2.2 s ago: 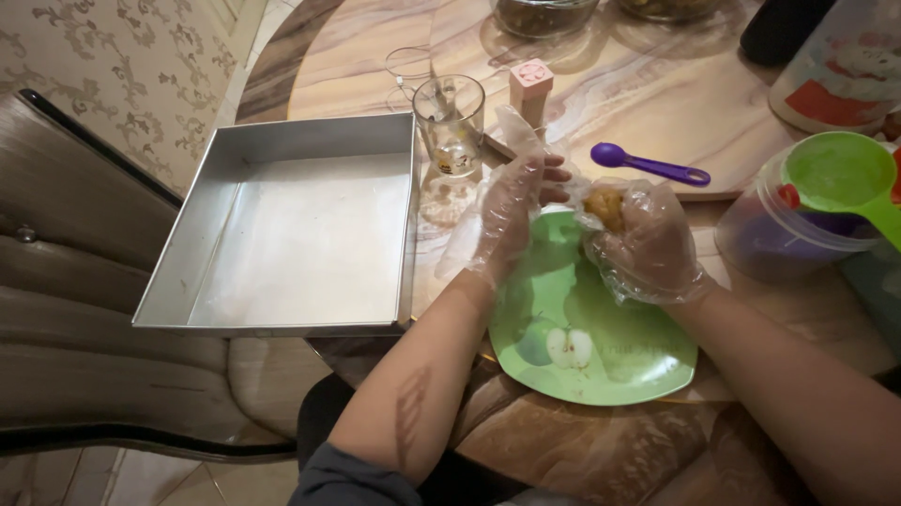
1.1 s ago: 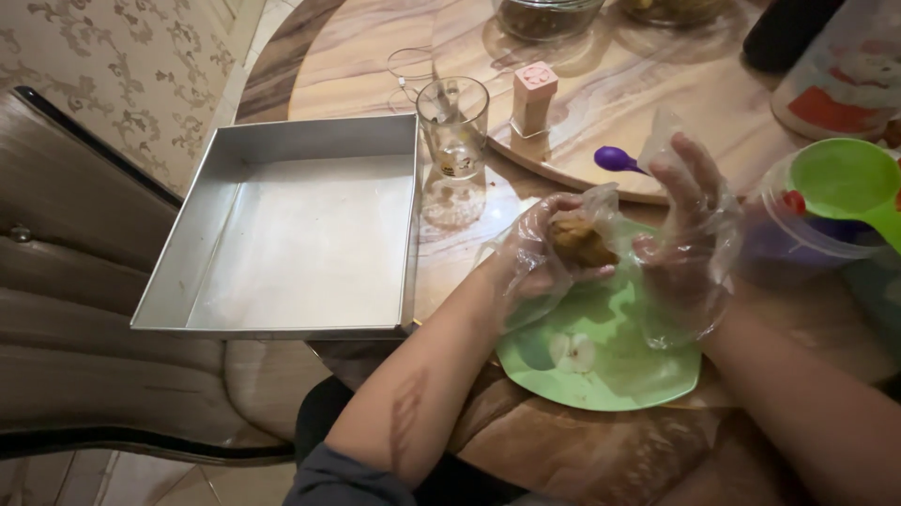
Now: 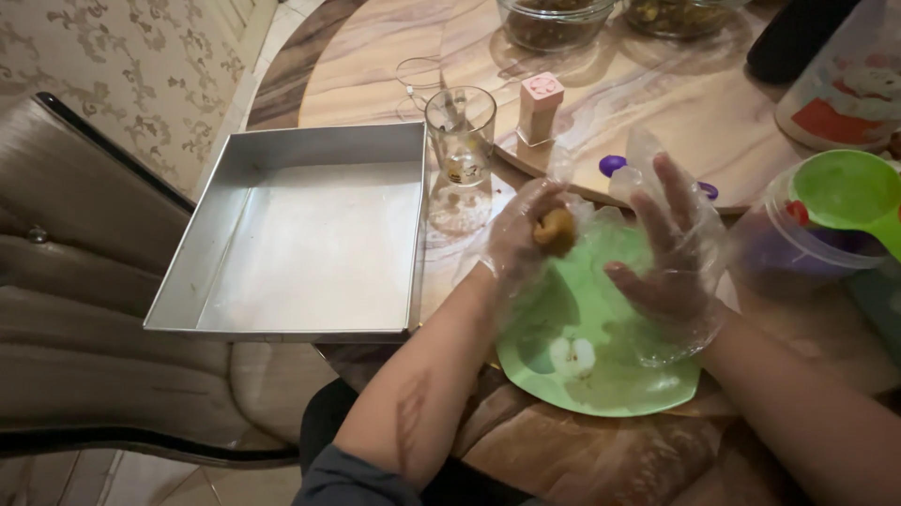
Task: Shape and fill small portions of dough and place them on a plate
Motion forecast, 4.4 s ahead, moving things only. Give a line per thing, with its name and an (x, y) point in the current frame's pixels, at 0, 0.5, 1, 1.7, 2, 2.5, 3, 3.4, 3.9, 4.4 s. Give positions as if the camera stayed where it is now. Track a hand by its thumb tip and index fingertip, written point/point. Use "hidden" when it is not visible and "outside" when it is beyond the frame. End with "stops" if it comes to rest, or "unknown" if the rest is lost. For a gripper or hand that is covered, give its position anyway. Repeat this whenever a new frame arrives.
golden-brown dough lump: (555, 231) (560, 230) (602, 255) hidden hidden hidden (560, 235) (547, 243) hidden hidden
left hand: (566, 233)/(577, 191) (567, 191)/(564, 204) (564, 163)/(628, 203) (486, 160)/(567, 178) (496, 161)/(577, 185) (562, 163)/(636, 193) (535, 178)/(558, 196) (548, 169)/(541, 210) (548, 151)/(606, 191) (542, 167)/(627, 199)
right hand: (604, 266)/(627, 195) (587, 267)/(605, 204) (584, 279)/(580, 243) (626, 227)/(639, 238) (599, 225)/(618, 211) (578, 270)/(596, 218) (606, 286)/(622, 215) (601, 282)/(604, 215) (580, 269)/(572, 211) (615, 239)/(628, 199)

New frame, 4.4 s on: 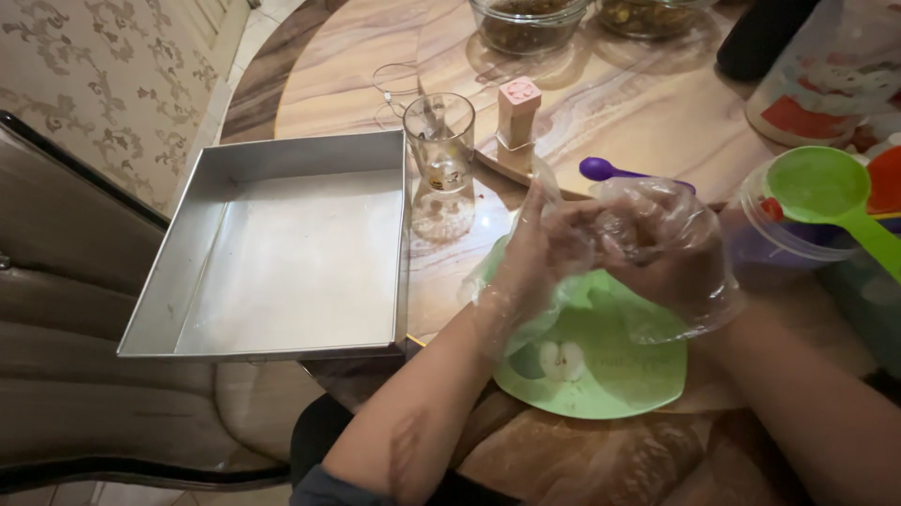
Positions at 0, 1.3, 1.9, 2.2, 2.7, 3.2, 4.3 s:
golden-brown dough lump: hidden (540, 220) (550, 250) hidden hidden hidden (555, 225)
left hand: (528, 171)/(613, 200) (504, 178)/(552, 179) (556, 187)/(567, 187) (543, 179)/(607, 189) (550, 182)/(619, 197) (553, 184)/(626, 229) (531, 176)/(586, 196)
right hand: (604, 241)/(615, 201) (579, 267)/(581, 199) (595, 260)/(598, 198) (575, 272)/(579, 213) (597, 243)/(605, 189) (621, 241)/(635, 228) (565, 272)/(581, 206)

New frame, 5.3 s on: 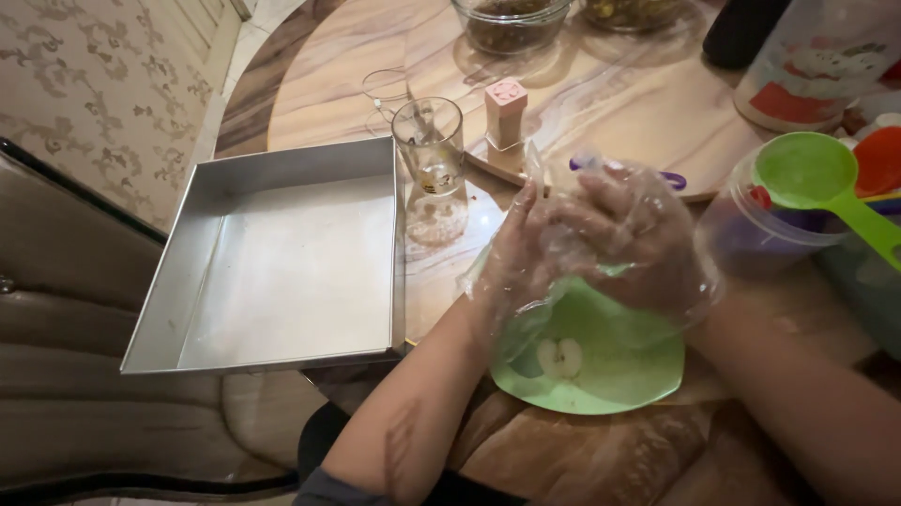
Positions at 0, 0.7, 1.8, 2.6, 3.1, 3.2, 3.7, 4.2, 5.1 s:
golden-brown dough lump: hidden hidden (534, 232) hidden hidden hidden hidden (557, 222) (538, 221)
left hand: (531, 184)/(602, 187) (518, 173)/(593, 194) (541, 184)/(537, 193) (531, 171)/(588, 194) (555, 172)/(616, 235) (564, 181)/(622, 237) (566, 176)/(616, 233) (543, 191)/(570, 182) (506, 166)/(543, 182)
right hand: (559, 252)/(553, 209) (574, 245)/(600, 226) (583, 274)/(564, 220) (559, 254)/(558, 198) (559, 247)/(599, 216) (559, 245)/(615, 226) (588, 237)/(593, 217) (592, 267)/(574, 204) (563, 279)/(551, 216)

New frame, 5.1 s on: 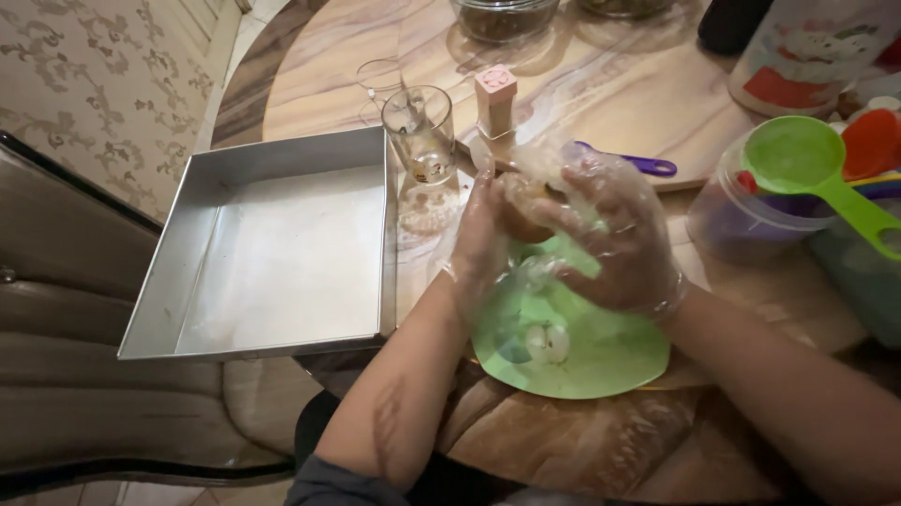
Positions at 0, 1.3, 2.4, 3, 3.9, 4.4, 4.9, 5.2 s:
golden-brown dough lump: (527, 209) (592, 213) (524, 230) hidden hidden (529, 211) (521, 226) (525, 235)
left hand: (495, 154)/(532, 170) (554, 186)/(614, 232) (523, 180)/(527, 203) (537, 169)/(595, 204) (493, 159)/(565, 185) (492, 162)/(538, 170) (519, 165)/(511, 179) (517, 166)/(515, 192)
right hand: (550, 266)/(538, 204) (581, 225)/(582, 200) (568, 251)/(555, 208) (595, 230)/(601, 227) (585, 230)/(618, 248) (565, 271)/(540, 219) (589, 248)/(570, 206) (577, 256)/(561, 210)

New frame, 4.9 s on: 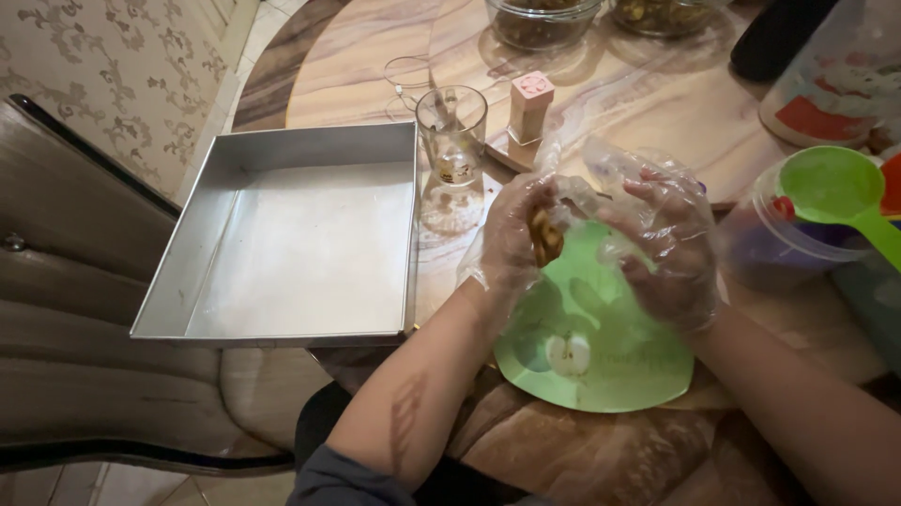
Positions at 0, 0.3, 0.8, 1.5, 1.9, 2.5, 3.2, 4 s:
golden-brown dough lump: (545, 235) (550, 244) hidden hidden (559, 208) (547, 226) hidden hidden
left hand: (549, 174)/(539, 187) (548, 174)/(544, 200) (546, 161)/(619, 198) (527, 158)/(599, 186) (537, 170)/(581, 184) (556, 185)/(550, 217) (550, 166)/(615, 196) (498, 159)/(564, 190)
right hand: (622, 262)/(604, 218) (607, 268)/(594, 221) (586, 253)/(608, 205) (604, 229)/(635, 245) (563, 288)/(554, 224) (619, 264)/(601, 216) (590, 258)/(602, 197) (608, 236)/(632, 242)

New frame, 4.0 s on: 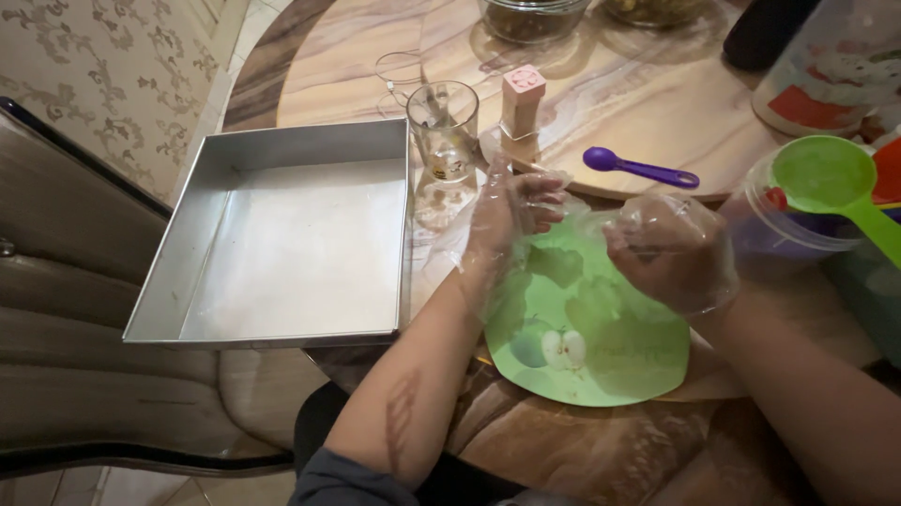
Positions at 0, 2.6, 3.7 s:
left hand: (492, 151)/(559, 181) (558, 354)/(578, 246) (552, 327)/(576, 227)
right hand: (605, 226)/(628, 231) (567, 422)/(570, 408) (541, 478)/(544, 488)

